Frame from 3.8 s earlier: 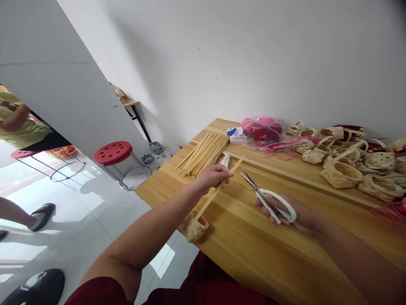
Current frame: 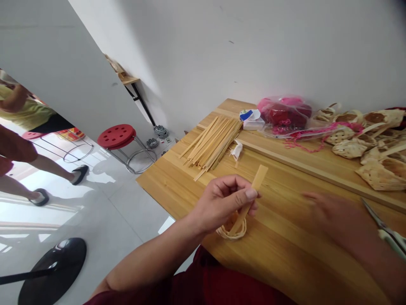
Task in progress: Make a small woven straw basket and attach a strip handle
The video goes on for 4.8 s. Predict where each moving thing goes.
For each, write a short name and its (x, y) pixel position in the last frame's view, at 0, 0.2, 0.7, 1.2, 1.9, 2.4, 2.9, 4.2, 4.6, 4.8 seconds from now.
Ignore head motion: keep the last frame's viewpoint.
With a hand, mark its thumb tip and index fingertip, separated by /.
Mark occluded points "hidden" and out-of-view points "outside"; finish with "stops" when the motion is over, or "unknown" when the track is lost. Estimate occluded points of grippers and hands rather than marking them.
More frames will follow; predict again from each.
white-handled scissors: (388, 232) (388, 232) (388, 232) outside outside outside stops
small woven straw basket: (232, 226) (234, 225) (233, 221) (281, 260) (344, 226) (337, 224) stops
flat straw handle strip: (250, 198) (261, 208) (248, 208) (293, 243) (382, 193) (402, 208) (370, 214) (383, 221) stops
left hand: (263, 192)/(253, 198) (266, 215)/(255, 209) (232, 245)/(232, 201) (280, 288)/(281, 244) (360, 252)/(345, 212) (348, 251)/(335, 210) (346, 247)/(339, 209) (345, 246)/(338, 208) stops
right hand: (296, 198)/(283, 191) (248, 175)/(238, 166) (302, 213)/(298, 215) (400, 257)/(396, 247) outside outside/(402, 184) (388, 202)/(375, 187) (358, 205)/(351, 201) stops

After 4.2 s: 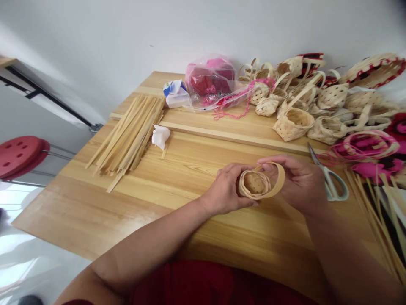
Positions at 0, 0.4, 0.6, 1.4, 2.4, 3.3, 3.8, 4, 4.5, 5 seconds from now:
left hand: (261, 206)/(255, 171) (261, 206)/(254, 170) (260, 206)/(254, 170) (260, 206)/(255, 169) (261, 203)/(253, 168) (259, 200)/(253, 174) (258, 200)/(262, 173) stops
right hand: (264, 165)/(259, 162) (263, 166)/(259, 162) (263, 165)/(259, 162) (263, 165)/(260, 161) (261, 166)/(258, 162) (261, 169)/(255, 166) (263, 167)/(257, 164) (262, 167)/(256, 164) (259, 171)/(251, 167) (256, 170)/(253, 167)

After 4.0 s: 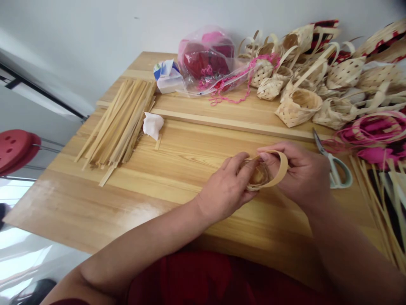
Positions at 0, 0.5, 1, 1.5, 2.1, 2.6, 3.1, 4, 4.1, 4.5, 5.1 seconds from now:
left hand: (257, 190)/(261, 161) (253, 187)/(255, 164) (255, 189)/(255, 163) (256, 192)/(251, 161) (255, 190)/(252, 160) (255, 189)/(252, 160) (256, 189)/(252, 159) (254, 189)/(252, 160) (254, 188)/(252, 159) (254, 188)/(251, 156) (253, 185)/(251, 163)
right hand: (263, 155)/(257, 152) (260, 160)/(251, 155) (257, 158)/(253, 155) (258, 154)/(255, 153) (257, 154)/(254, 154) stops

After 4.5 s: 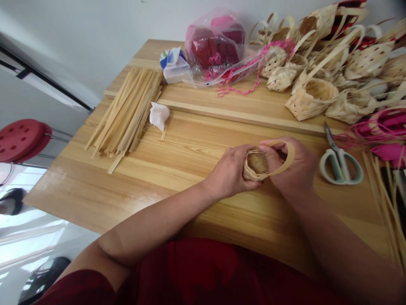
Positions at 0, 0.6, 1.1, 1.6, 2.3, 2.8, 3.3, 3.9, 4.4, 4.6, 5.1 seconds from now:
left hand: (259, 181)/(258, 148) (258, 178)/(258, 155) (260, 178)/(259, 155) (259, 179)/(258, 155) (260, 180)/(263, 154) (258, 180)/(264, 155) (256, 180)/(261, 153) (260, 179)/(260, 154) (258, 179)/(260, 154) (258, 179)/(260, 154) (261, 178)/(259, 150)
right hand: (262, 145)/(261, 146) (262, 146)/(261, 146) (262, 147)/(261, 146) (266, 146)/(265, 145) (269, 146)/(270, 145) (267, 145)/(268, 144) (269, 145)/(269, 145) (265, 146)/(263, 146) stops

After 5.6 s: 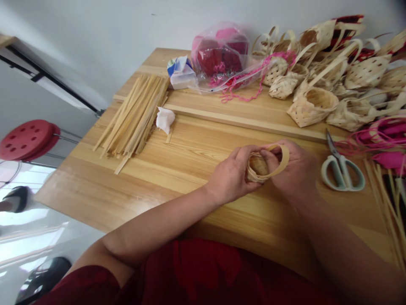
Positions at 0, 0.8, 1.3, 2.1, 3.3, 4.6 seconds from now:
small woven straw basket: (258, 167) (258, 165) (259, 166) (253, 154) (253, 159) (260, 167)
flat straw handle strip: (285, 156) (287, 153) (288, 154) (290, 200) hidden (295, 160)
left hand: (263, 181)/(260, 151) (263, 181)/(258, 152) (262, 181)/(259, 150) (259, 163)/(250, 140) (263, 177)/(257, 147) (270, 186)/(265, 154)
right hand: (259, 149)/(261, 151) (262, 149)/(264, 151) (261, 147)/(265, 155) (265, 165)/(269, 158) unknown

